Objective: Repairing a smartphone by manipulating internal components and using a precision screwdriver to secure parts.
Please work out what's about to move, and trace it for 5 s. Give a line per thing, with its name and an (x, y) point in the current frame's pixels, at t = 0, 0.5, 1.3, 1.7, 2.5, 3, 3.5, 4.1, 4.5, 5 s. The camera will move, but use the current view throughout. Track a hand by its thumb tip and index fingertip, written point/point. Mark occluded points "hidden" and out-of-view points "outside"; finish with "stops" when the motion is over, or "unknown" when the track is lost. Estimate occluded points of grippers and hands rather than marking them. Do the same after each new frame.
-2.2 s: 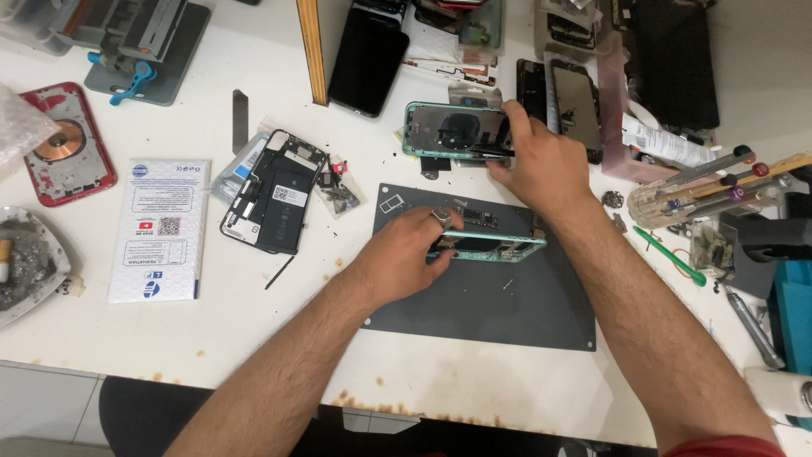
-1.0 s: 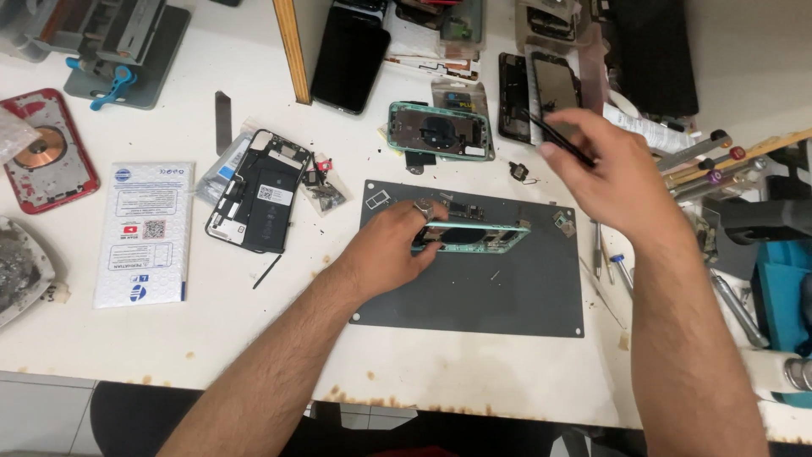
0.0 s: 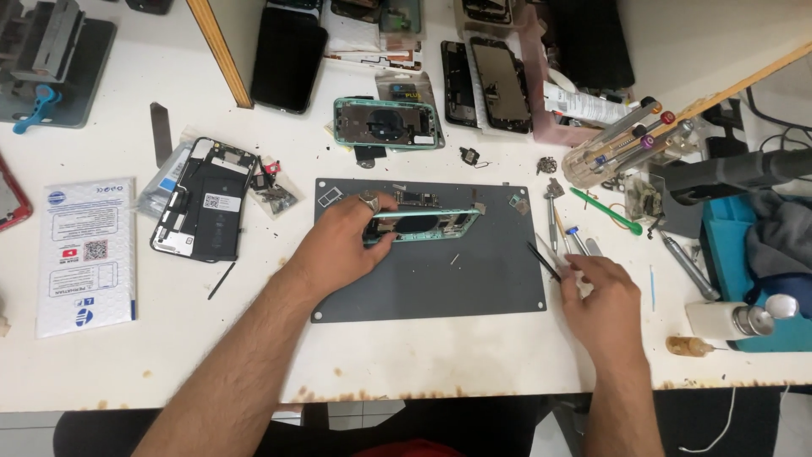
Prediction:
blue-capped precision screwdriver: (580, 245) (584, 248) (471, 247) (470, 250) (459, 253) (540, 237) (547, 240) stops
black tweezers: (547, 264) (553, 279) stops
right hand: (571, 271)/(568, 256) (588, 257)/(589, 239) (458, 263)/(513, 214) (460, 264)/(506, 222) (453, 266)/(491, 226) (522, 251)/(585, 211) (530, 254)/(585, 215) stops

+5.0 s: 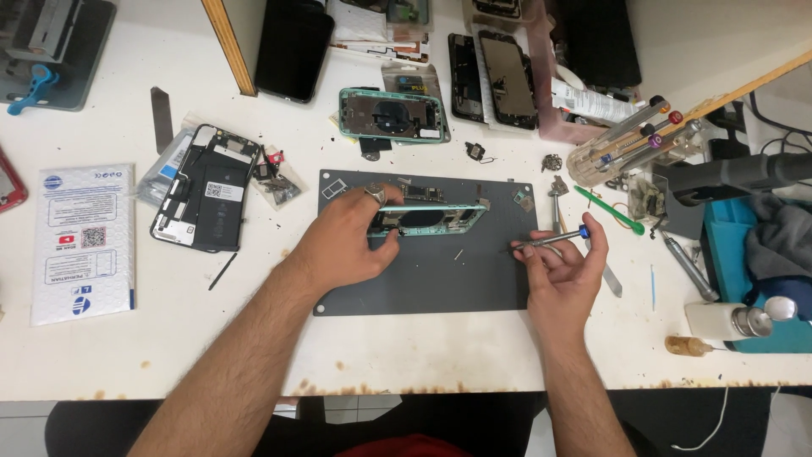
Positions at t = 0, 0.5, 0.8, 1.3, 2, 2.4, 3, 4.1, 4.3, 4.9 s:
blue-capped precision screwdriver: (549, 240) (555, 238) (485, 223) (437, 216) (433, 215) stops
right hand: (531, 254)/(584, 215) (534, 250)/(594, 213) (469, 239)/(519, 185) (431, 226)/(457, 184) (427, 226)/(450, 186) (424, 225)/(447, 186) (423, 224)/(443, 185) (432, 216)/(441, 181) stops

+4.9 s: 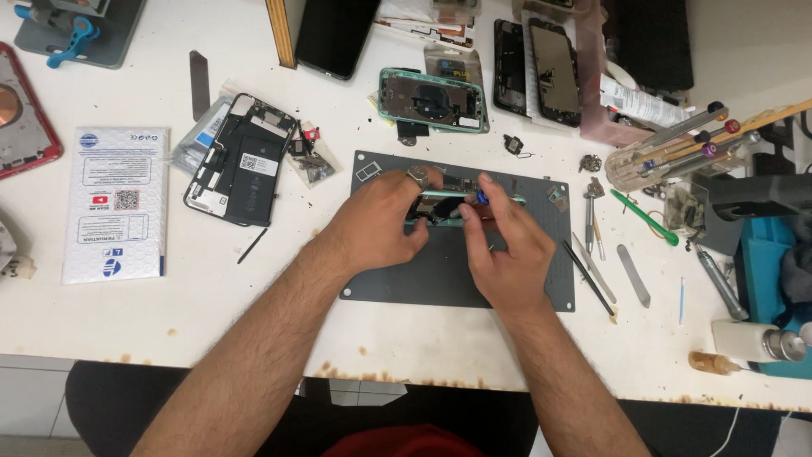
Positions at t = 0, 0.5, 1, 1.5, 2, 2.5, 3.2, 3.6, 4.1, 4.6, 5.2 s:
blue-capped precision screwdriver: (472, 202) (472, 201) (471, 197) (472, 198) (471, 196) (471, 201) (464, 205) (473, 202) (472, 200) (503, 197) (515, 196)
left hand: (420, 221)/(438, 179) (410, 222)/(438, 180) (417, 223)/(439, 179) (426, 217)/(436, 178) (426, 216)/(436, 177) (426, 218)/(436, 178) (426, 221)/(438, 171) (421, 214)/(443, 171) (420, 218)/(445, 173) (432, 227)/(443, 173) (437, 225)/(451, 170)
right hand: (469, 210)/(482, 175) (475, 210)/(484, 176) (475, 200)/(484, 167) (476, 200)/(483, 170) (474, 203)/(481, 172) (465, 205)/(481, 174) (460, 215)/(478, 178) (466, 214)/(492, 174) (462, 214)/(491, 173) (488, 205)/(528, 168) (501, 203)/(545, 169)

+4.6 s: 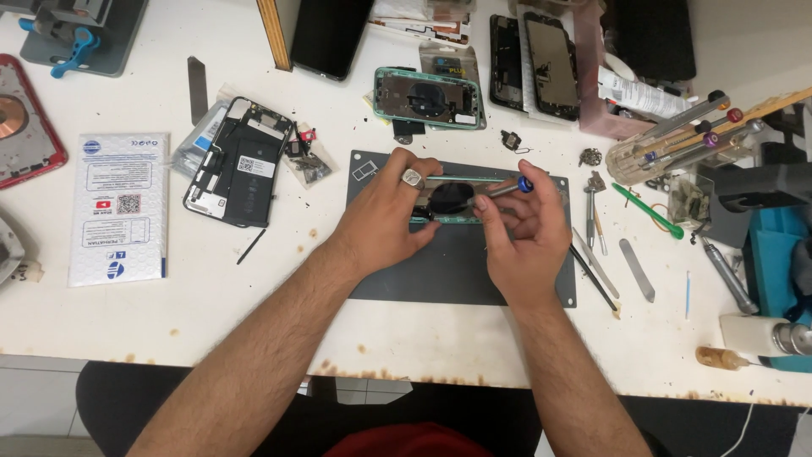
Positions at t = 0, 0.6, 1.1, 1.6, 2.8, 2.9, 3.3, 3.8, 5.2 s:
blue-capped precision screwdriver: (497, 193) (509, 192) (565, 204) (548, 249) (537, 236) (573, 234) (590, 234) (587, 232) (577, 237)
right hand: (482, 201)/(521, 163) (496, 199)/(539, 164) (545, 214)/(608, 172) (531, 262)/(588, 217) (525, 245)/(581, 202) (558, 240)/(617, 201) (579, 234)/(630, 206) (574, 234)/(620, 207) (567, 244)/(565, 229)

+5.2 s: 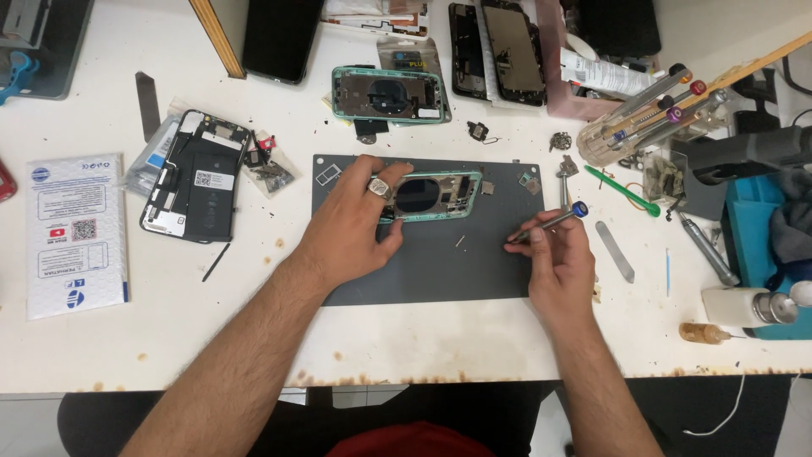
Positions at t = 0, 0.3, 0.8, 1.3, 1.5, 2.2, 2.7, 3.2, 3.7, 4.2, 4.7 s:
blue-capped precision screwdriver: (547, 225) (552, 224) (550, 227) (545, 228) (546, 228) (547, 228) (547, 228) (544, 229) (543, 228) (554, 223) (449, 172)
right hand: (538, 232)/(534, 217) (545, 233)/(543, 214) (539, 234)/(541, 219) (533, 236)/(534, 222) (535, 235)/(536, 220) (537, 236)/(538, 221) (536, 238)/(537, 221) (534, 237)/(533, 222) (533, 237)/(534, 222) (538, 229)/(541, 211) (440, 193)/(459, 139)

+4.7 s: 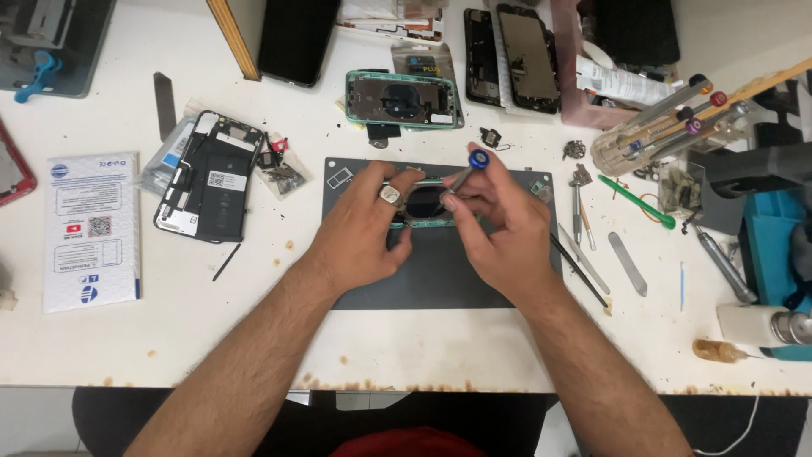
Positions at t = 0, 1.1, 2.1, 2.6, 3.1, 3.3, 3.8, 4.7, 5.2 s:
blue-capped precision screwdriver: (462, 180) (484, 185) (442, 200) (434, 197) (433, 197) (431, 198) (430, 199) (433, 191) (430, 191)
right hand: (453, 200)/(474, 147) (470, 201)/(518, 159) (437, 215)/(461, 176) (429, 212)/(450, 175) (428, 212)/(448, 176) (427, 212)/(446, 176) (426, 213)/(444, 180) (438, 202)/(442, 170) (437, 196)/(435, 167)

